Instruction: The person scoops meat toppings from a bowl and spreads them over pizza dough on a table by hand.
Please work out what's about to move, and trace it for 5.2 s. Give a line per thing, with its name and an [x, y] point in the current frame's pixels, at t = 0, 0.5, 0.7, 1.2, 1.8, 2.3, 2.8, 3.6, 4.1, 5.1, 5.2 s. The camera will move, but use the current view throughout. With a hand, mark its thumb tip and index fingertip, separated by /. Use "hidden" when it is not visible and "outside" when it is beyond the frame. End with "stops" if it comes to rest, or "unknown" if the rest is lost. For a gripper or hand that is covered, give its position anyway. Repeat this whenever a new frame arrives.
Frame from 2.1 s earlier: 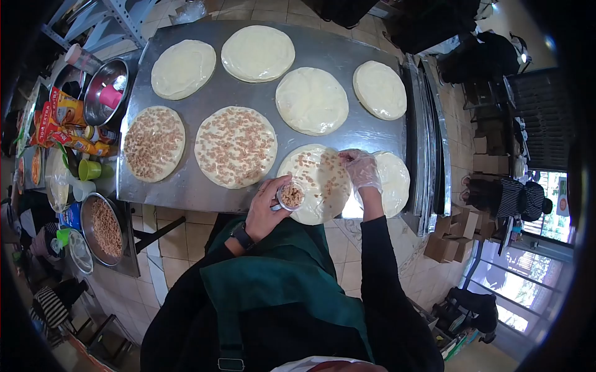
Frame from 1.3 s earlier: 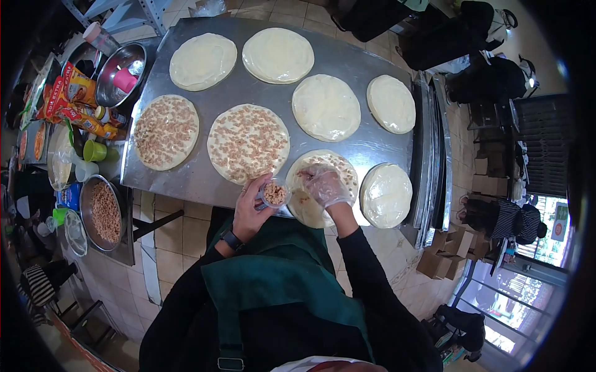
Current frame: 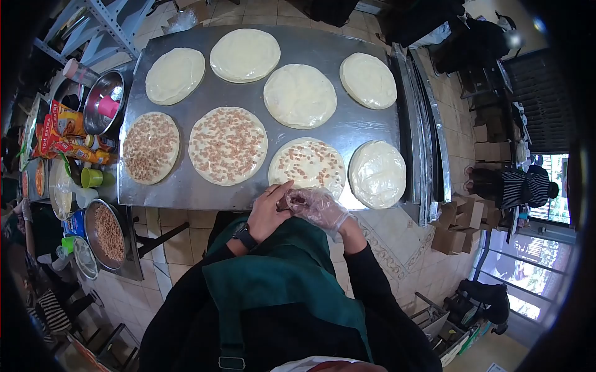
small cup of diced meat: [287, 201] [286, 197] [282, 196] [255, 199] [253, 199] [252, 200] [252, 199] [253, 199] [273, 197] [290, 195] [280, 191]
left hand: [290, 211]/[291, 182] [293, 206]/[291, 177] [286, 208]/[283, 178] [259, 211]/[249, 185] [260, 209]/[249, 185] [258, 209]/[248, 184] [259, 209]/[248, 184] [259, 209]/[249, 184] [278, 209]/[274, 180] [290, 206]/[290, 178] [283, 204]/[279, 176]
right hand: [294, 207]/[290, 198] [294, 200]/[292, 195] [303, 188]/[302, 185] [301, 179]/[299, 173] [284, 190]/[279, 185] [310, 210]/[307, 204] [293, 202]/[290, 196] [326, 205]/[322, 201] [323, 189]/[320, 183] [312, 191]/[309, 188] [311, 197]/[309, 191]

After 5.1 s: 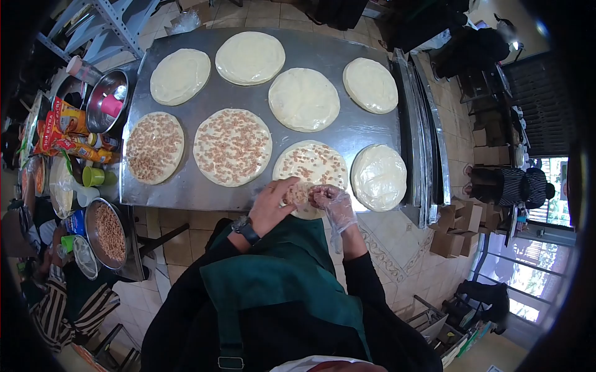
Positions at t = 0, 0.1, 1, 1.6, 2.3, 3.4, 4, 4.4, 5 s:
small cup of diced meat: [295, 196] [285, 193] [260, 200] [260, 199] [260, 199] [275, 195] [295, 202] [298, 199] [293, 191]
left hand: [294, 207]/[295, 179] [288, 205]/[284, 178] [266, 209]/[256, 186] [266, 208]/[256, 186] [266, 209]/[256, 185] [280, 206]/[275, 182] [302, 210]/[306, 185] [303, 210]/[306, 183] [302, 202]/[296, 176]
right hand: [316, 193]/[312, 190] [315, 198]/[312, 193] [320, 207]/[322, 201] [331, 209]/[331, 204] [337, 191]/[338, 187] [318, 187]/[315, 180] [311, 209]/[306, 197] [307, 204]/[301, 196] [319, 183]/[316, 178]

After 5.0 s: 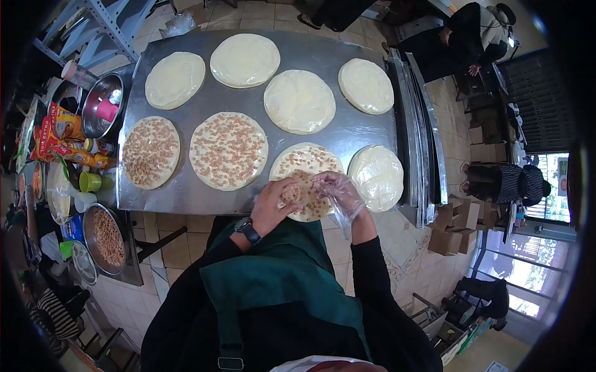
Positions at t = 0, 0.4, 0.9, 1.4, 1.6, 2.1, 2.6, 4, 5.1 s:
small cup of diced meat: [290, 194] [255, 202] [252, 201] [253, 202] [253, 201] [253, 202] [252, 203] [252, 202] [290, 215]
left hand: [299, 205]/[293, 180] [264, 212]/[254, 193] [261, 210]/[250, 192] [261, 210]/[251, 192] [261, 210]/[251, 192] [261, 211]/[251, 193] [261, 211]/[251, 193] [261, 211]/[251, 193] [299, 227]/[294, 202]
right hand: [316, 186]/[312, 181] [325, 172]/[326, 168] [339, 190]/[339, 189] [340, 193]/[340, 189] [346, 179]/[345, 176] [333, 156]/[333, 152] [310, 146]/[306, 144] [278, 179]/[275, 175] [301, 224]/[297, 214]

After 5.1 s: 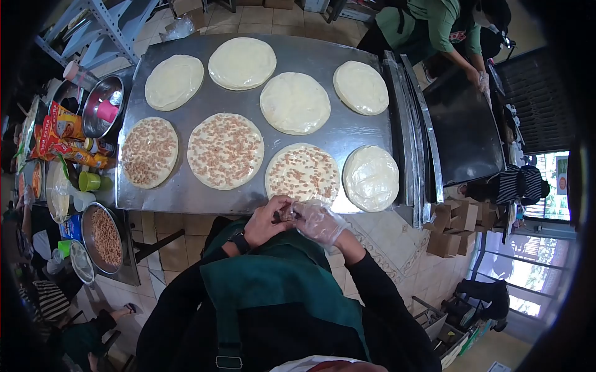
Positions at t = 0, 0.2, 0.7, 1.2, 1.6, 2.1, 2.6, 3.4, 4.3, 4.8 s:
small cup of diced meat: [285, 213] [282, 209] [260, 200] [251, 200] [250, 200] [252, 201] [252, 200] [251, 200] [281, 218] [290, 201]
left hand: [293, 224]/[289, 200] [294, 221]/[288, 194] [270, 210]/[263, 188] [259, 209]/[249, 191] [259, 210]/[249, 191] [258, 210]/[250, 191] [259, 210]/[250, 191] [259, 210]/[249, 191] [288, 229]/[287, 203] [297, 211]/[299, 182]
right hand: [295, 222]/[292, 212] [295, 214]/[289, 211] [309, 198]/[309, 196] [309, 174]/[310, 170] [316, 179]/[316, 177] [324, 180]/[324, 175] [308, 178]/[311, 180] [286, 168]/[291, 165] [292, 228]/[290, 217] [301, 203]/[299, 199]

